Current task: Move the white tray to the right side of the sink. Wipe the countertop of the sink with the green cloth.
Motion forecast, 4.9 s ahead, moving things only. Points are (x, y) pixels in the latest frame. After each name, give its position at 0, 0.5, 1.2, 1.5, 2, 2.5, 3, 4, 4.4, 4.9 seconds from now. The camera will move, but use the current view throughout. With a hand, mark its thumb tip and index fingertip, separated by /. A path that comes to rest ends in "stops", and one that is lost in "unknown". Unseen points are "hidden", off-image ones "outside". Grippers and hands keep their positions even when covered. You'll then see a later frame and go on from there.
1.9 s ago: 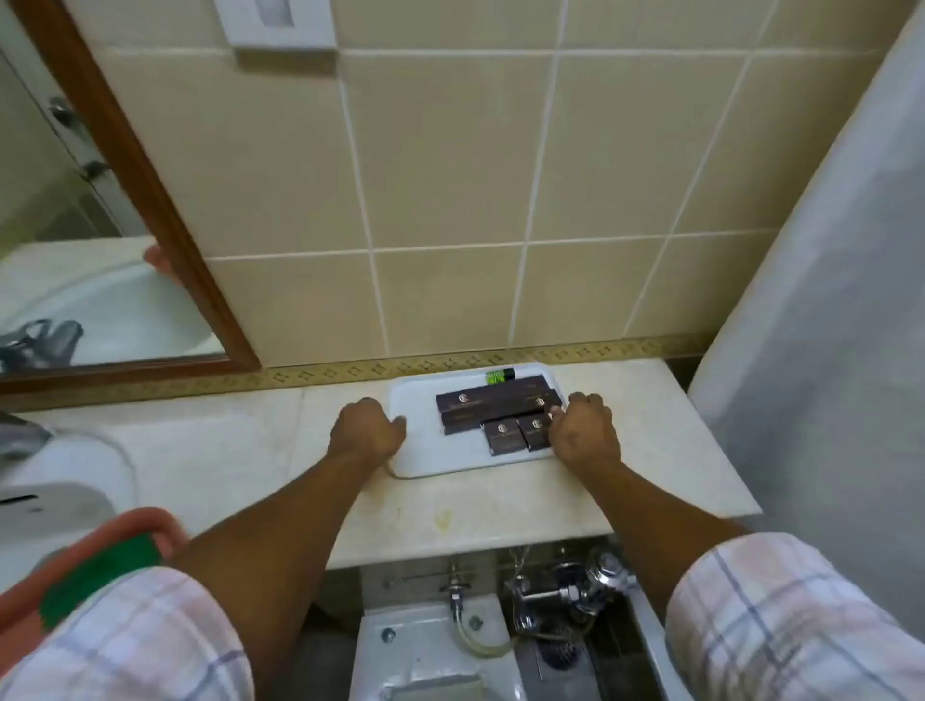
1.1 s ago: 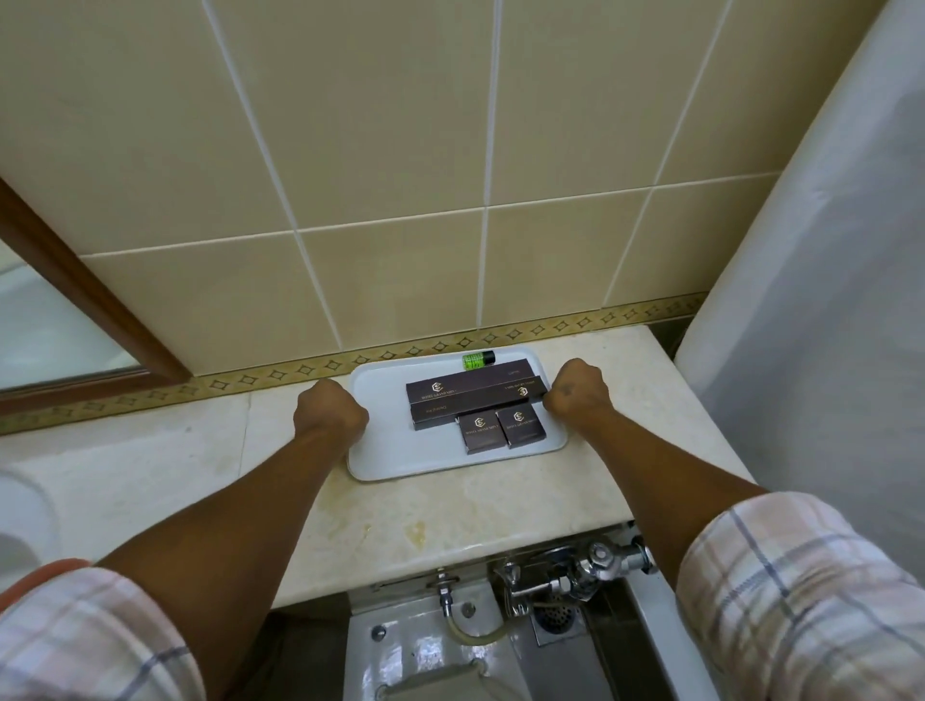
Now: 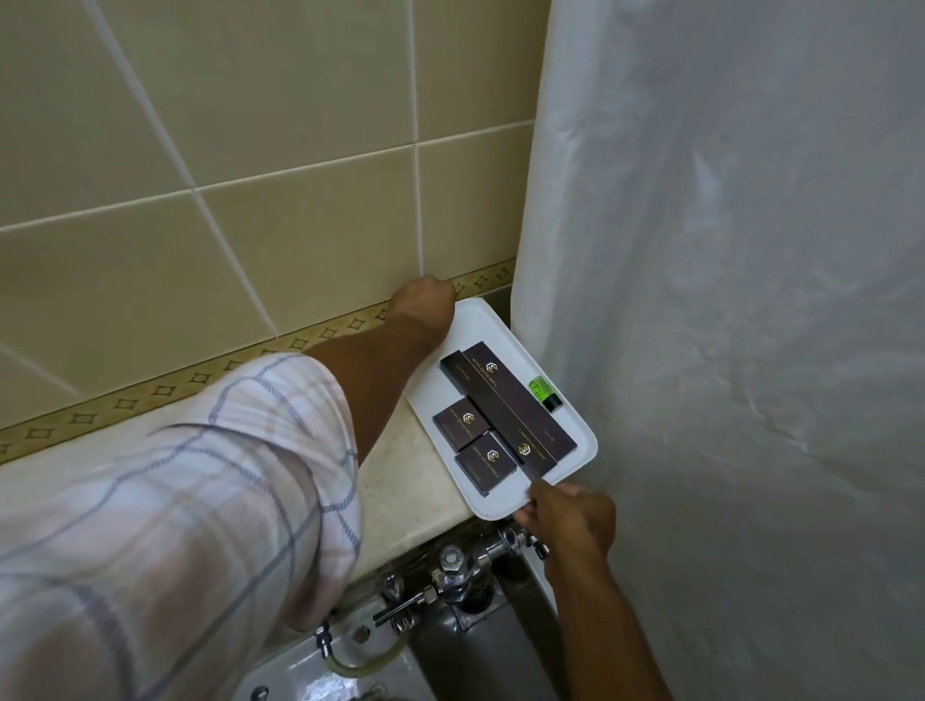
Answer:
white tray with toiletries: (497, 409) (496, 407) (312, 469) stops
green cloth: outside outside outside outside outside outside outside (40, 597) (49, 589) (62, 539)
left hand: (430, 300)/(435, 300) (422, 312)/(430, 313) outside outside outside outside outside outside outside outside
right hand: (529, 489)/(539, 491) (536, 490)/(544, 500) (56, 449)/(135, 376) outside outside outside outside (1, 617)/(67, 542) outside outside

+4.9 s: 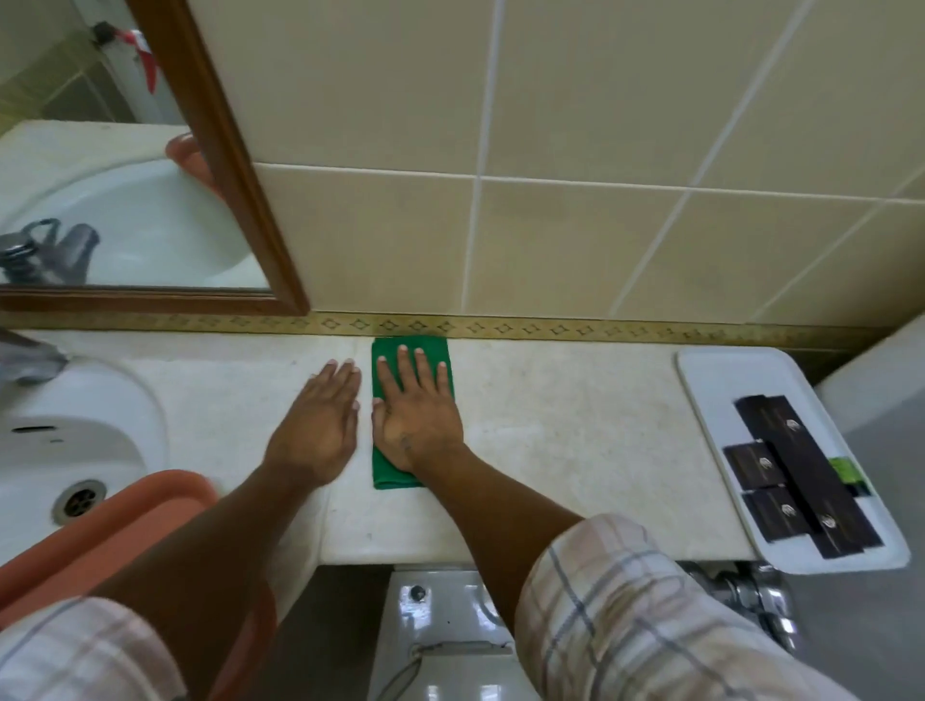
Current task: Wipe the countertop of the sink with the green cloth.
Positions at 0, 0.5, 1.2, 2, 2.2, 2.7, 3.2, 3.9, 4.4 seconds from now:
green cloth: (412, 412) (637, 409) (659, 480) (421, 473) (406, 411) (408, 474) (613, 434) (471, 429) (401, 424)
right hand: (375, 398)/(387, 354) (608, 391)/(614, 354) (624, 467)/(632, 421) (376, 464)/(391, 412) (365, 399)/(378, 356) (367, 469)/(380, 414) (585, 419)/(592, 377) (427, 419)/(444, 371) (370, 403)/(388, 362)

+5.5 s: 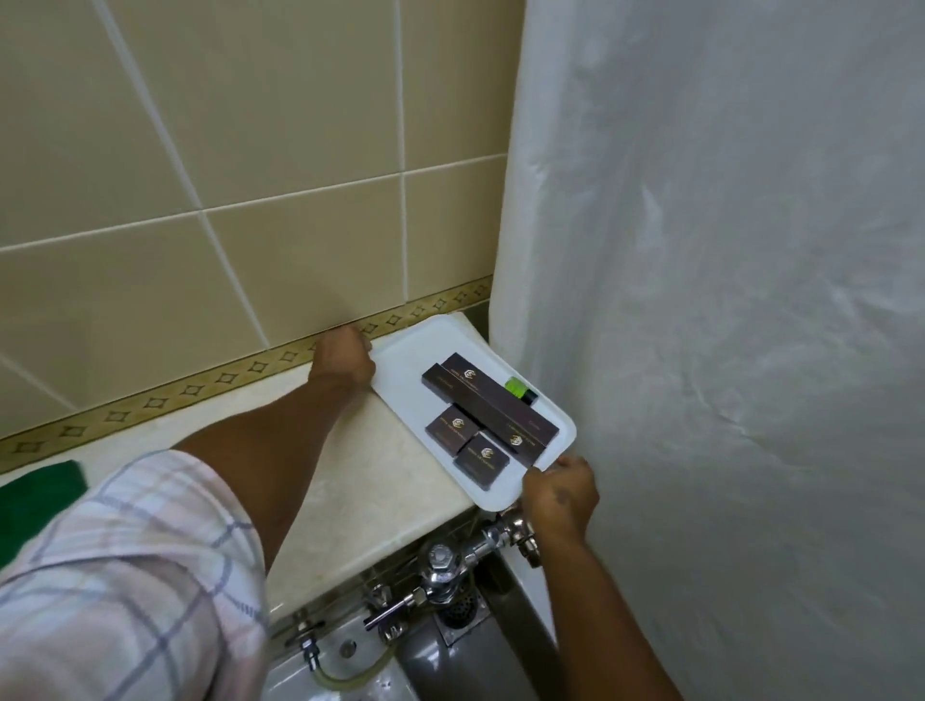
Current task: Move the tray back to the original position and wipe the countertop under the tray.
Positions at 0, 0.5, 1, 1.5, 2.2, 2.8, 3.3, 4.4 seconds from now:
white tray with toiletries: (471, 409) (313, 436) (244, 449) (234, 452) stops
green cloth: (35, 503) (35, 503) (35, 503) (35, 575) (32, 571) (418, 391) (409, 397) (482, 389)
left hand: (356, 362)/(364, 349) (144, 511)/(144, 510) (114, 548)/(93, 554) outside outside (376, 335)/(392, 330) (74, 453)/(101, 424) (76, 501)/(83, 461)
right hand: (530, 474)/(540, 463) (436, 410)/(440, 387) (353, 395)/(352, 388) (181, 520)/(177, 524) (63, 634)/(107, 624) (443, 437)/(450, 438) (384, 385)/(381, 362) (456, 375)/(455, 350)

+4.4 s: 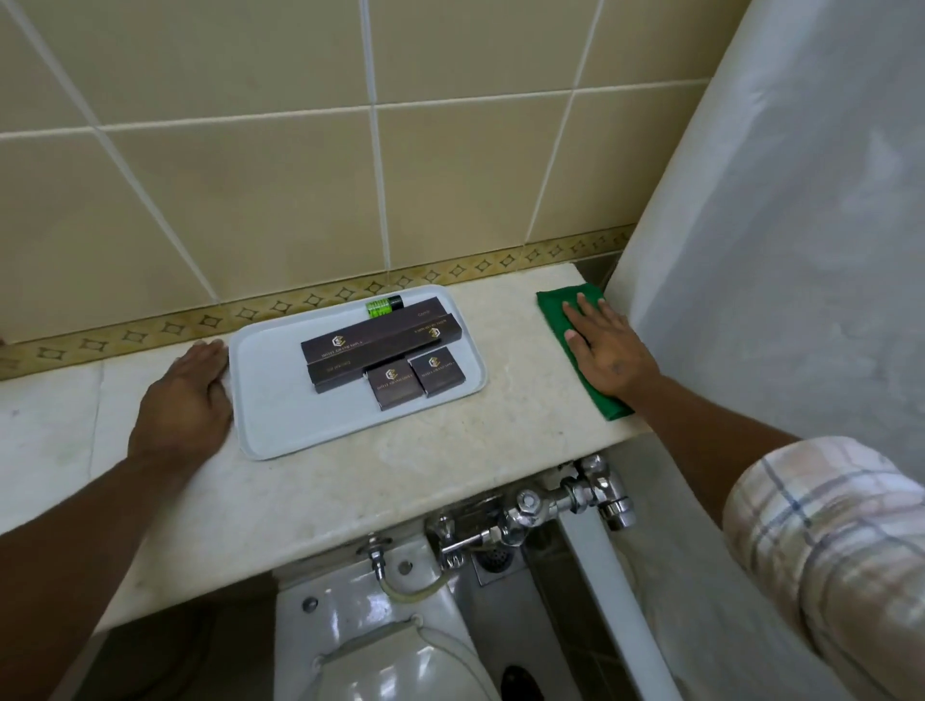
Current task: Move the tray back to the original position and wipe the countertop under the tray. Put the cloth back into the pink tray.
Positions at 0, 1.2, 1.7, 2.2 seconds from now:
green cloth: (590, 348) (580, 409) (584, 403) (165, 398)
left hand: (211, 386)/(218, 352) (563, 348)/(556, 318) (568, 363)/(544, 338) (60, 412)/(75, 385)
right hand: (570, 329)/(568, 303) (580, 448)/(613, 451) (607, 445)/(607, 449) (273, 349)/(299, 340)

